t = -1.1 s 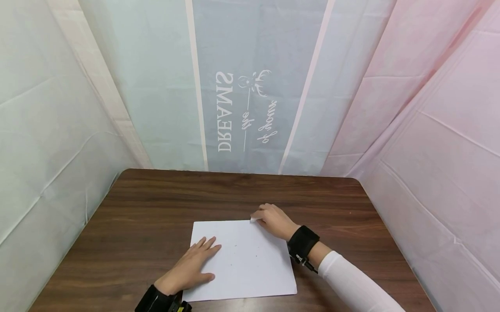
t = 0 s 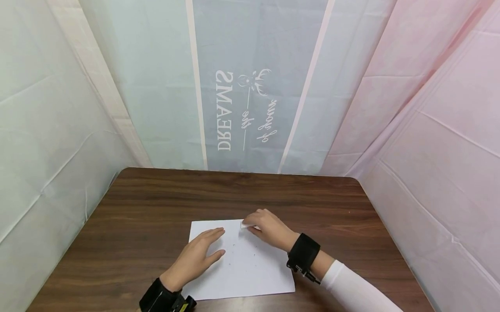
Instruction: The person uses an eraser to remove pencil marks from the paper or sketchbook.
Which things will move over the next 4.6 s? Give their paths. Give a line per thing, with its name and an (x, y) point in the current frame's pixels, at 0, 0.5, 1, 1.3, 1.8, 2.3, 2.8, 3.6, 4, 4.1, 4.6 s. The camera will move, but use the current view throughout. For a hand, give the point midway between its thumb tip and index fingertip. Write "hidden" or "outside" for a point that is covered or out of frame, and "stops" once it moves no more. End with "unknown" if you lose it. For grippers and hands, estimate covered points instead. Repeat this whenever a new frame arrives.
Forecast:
small white eraser: (247, 225) (241, 231) (232, 238) (230, 241) (231, 244) (233, 239) (236, 223) (236, 205) stops
left hand: (226, 244) (230, 239) (231, 241) (230, 243) (230, 247) (232, 242) (234, 226) (236, 209) stops
right hand: (248, 230) (241, 237) (233, 244) (232, 247) (233, 252) (235, 246) (236, 229) (236, 211) stops

